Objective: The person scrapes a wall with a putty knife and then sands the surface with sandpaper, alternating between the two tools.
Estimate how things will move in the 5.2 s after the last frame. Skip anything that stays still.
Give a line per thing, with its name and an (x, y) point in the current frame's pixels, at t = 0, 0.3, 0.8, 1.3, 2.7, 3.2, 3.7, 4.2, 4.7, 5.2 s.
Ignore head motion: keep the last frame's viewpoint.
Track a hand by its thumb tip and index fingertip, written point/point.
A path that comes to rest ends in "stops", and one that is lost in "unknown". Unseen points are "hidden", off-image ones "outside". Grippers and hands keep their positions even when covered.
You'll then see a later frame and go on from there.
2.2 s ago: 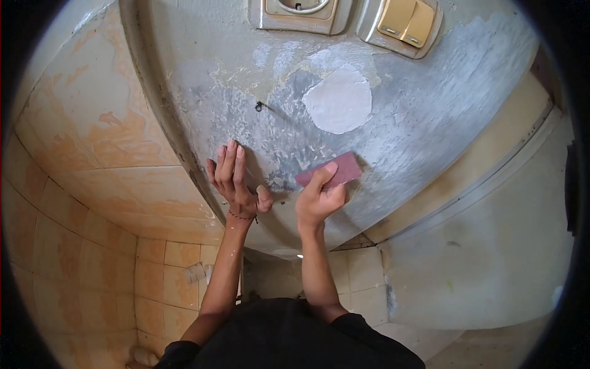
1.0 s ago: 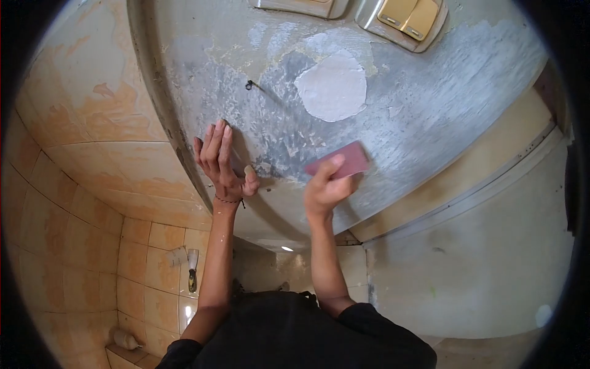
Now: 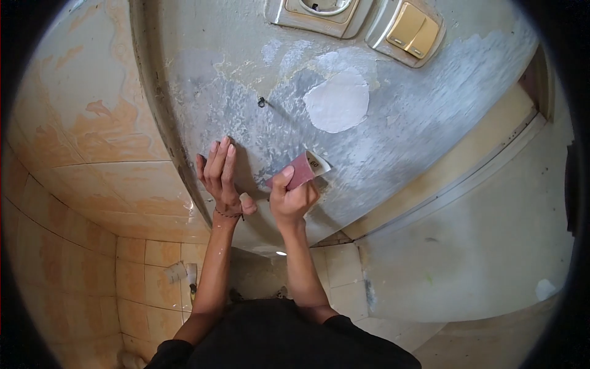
folded maroon sandpaper: (301, 171) (307, 167) (288, 163) (361, 147) (295, 170) (298, 155) (301, 147) (317, 176) (362, 178) (353, 184)
right hand: (301, 161)/(294, 171) (304, 156)/(297, 163) (277, 154)/(280, 162) (347, 141)/(331, 153) (293, 156)/(286, 168) (286, 145)/(288, 158) (277, 144)/(281, 150) (320, 164)/(312, 171) (356, 173)/(345, 180) (358, 178)/(350, 183)

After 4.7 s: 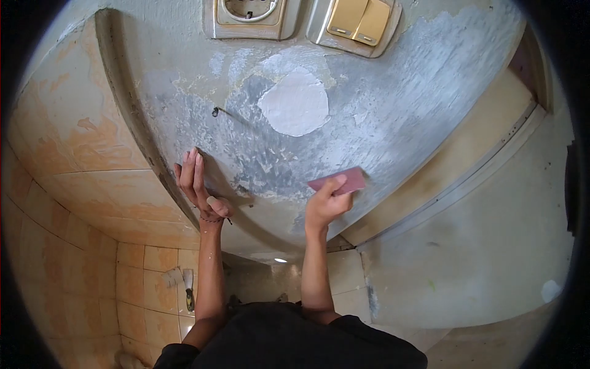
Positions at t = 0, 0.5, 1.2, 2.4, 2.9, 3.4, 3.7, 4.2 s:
folded maroon sandpaper: (340, 182) (332, 188) (312, 187) (221, 176) (210, 181) (218, 174) (203, 176) (200, 182)
left hand: (214, 198)/(198, 156) (221, 206)/(191, 154) (225, 199)/(199, 159) (158, 174)/(147, 160) (157, 172)/(145, 157) (159, 166)/(145, 153) stops
right hand: (333, 176)/(323, 184) (336, 182)/(329, 188) (310, 180)/(303, 192) (203, 175)/(211, 184) (197, 178)/(204, 186) (200, 175)/(205, 179) (191, 175)/(197, 183) (189, 178)/(196, 187)

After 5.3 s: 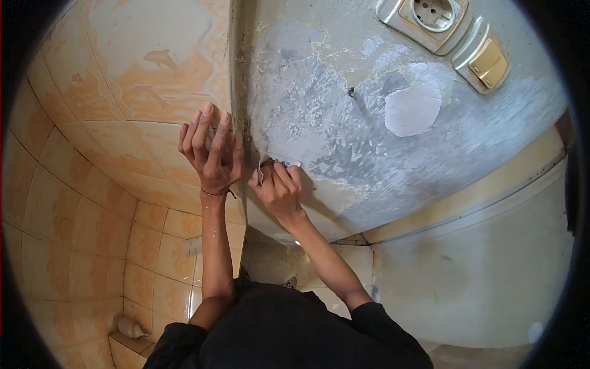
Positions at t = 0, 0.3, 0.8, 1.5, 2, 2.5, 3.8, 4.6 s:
folded maroon sandpaper: (272, 166) (264, 157) (257, 157) (281, 138) (279, 150) (282, 142) (311, 129) (310, 134)
left hand: (236, 135)/(227, 114) (225, 137)/(225, 115) (203, 138)/(202, 114) (216, 157)/(205, 113) (219, 163)/(205, 114) (220, 165)/(204, 114) (226, 154)/(206, 113) (234, 122)/(215, 99)
right hand: (262, 164)/(268, 171) (251, 161)/(260, 167) (246, 163)/(253, 167) (248, 148)/(258, 144) (271, 170)/(270, 160) (259, 158)/(267, 156) (287, 125)/(293, 137) (291, 121)/(296, 134)

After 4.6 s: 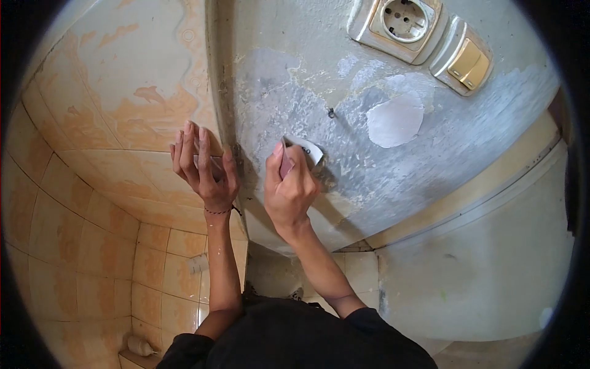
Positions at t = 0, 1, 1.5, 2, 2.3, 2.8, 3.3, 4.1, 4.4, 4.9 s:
folded maroon sandpaper: (297, 155) (300, 152) (276, 159) (275, 139) (280, 169) (334, 178) (355, 178) (378, 191) (341, 181) (356, 186)
right hand: (277, 144)/(283, 156) (277, 141)/(281, 152) (259, 148)/(264, 153) (256, 131)/(263, 145) (266, 160)/(271, 171) (312, 169)/(317, 177) (331, 168)/(331, 181) (362, 178)/(353, 186) (335, 178)/(331, 185) (347, 183)/(342, 192)

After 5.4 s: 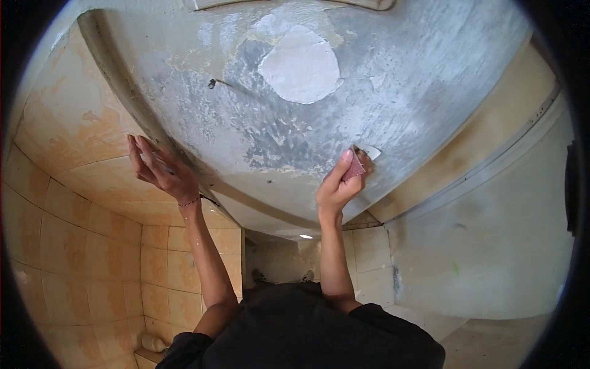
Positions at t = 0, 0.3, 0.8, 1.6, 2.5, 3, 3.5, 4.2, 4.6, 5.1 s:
folded maroon sandpaper: (359, 161) (279, 149) (253, 136) (256, 121) (325, 149) (373, 152) (337, 154) (295, 150) (295, 148) (273, 120)
left hand: (160, 146)/(140, 134) (160, 146)/(139, 134) (162, 145)/(141, 136) (160, 147)/(142, 136) (255, 140)/(229, 111) (268, 137)/(236, 104) (263, 137)/(234, 104) (254, 145)/(238, 111) (248, 149)/(237, 115) (228, 151)/(209, 116)
right hand: (345, 153)/(337, 162) (263, 150)/(264, 157) (250, 133)/(250, 136) (241, 122)/(244, 133) (313, 143)/(309, 154) (352, 144)/(347, 149) (326, 151)/(321, 158) (293, 146)/(288, 146) (280, 143)/(281, 144) (248, 120)/(255, 125)

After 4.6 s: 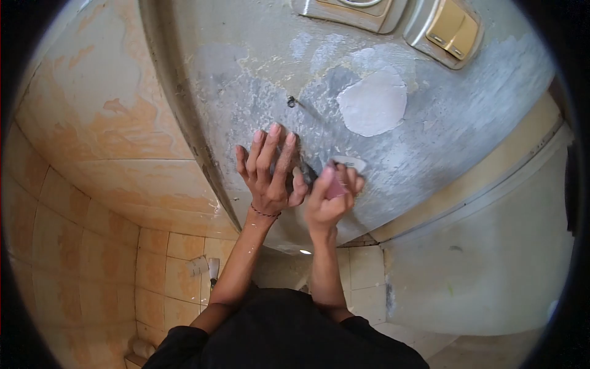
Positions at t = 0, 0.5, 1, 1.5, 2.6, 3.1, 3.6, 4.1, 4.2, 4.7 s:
folded maroon sandpaper: (341, 174) (332, 146) (326, 134) (287, 127) (311, 123) (296, 123) (294, 126) (272, 129) (264, 125) (255, 118)
left hand: (298, 171)/(291, 134) (277, 171)/(261, 131) (264, 166)/(246, 128) (249, 168)/(227, 138) (246, 170)/(225, 141) (245, 170)/(225, 141) (246, 169)/(227, 141) (247, 154)/(225, 145) (247, 154)/(224, 145) (244, 153)/(217, 146)
right hand: (328, 168)/(326, 168) (308, 143)/(312, 149) (297, 131)/(302, 141) (263, 125)/(269, 133) (286, 114)/(285, 128) (273, 112)/(273, 125) (278, 122)/(280, 135) (242, 130)/(249, 136) (236, 128)/(244, 135) (223, 124)/(230, 129)

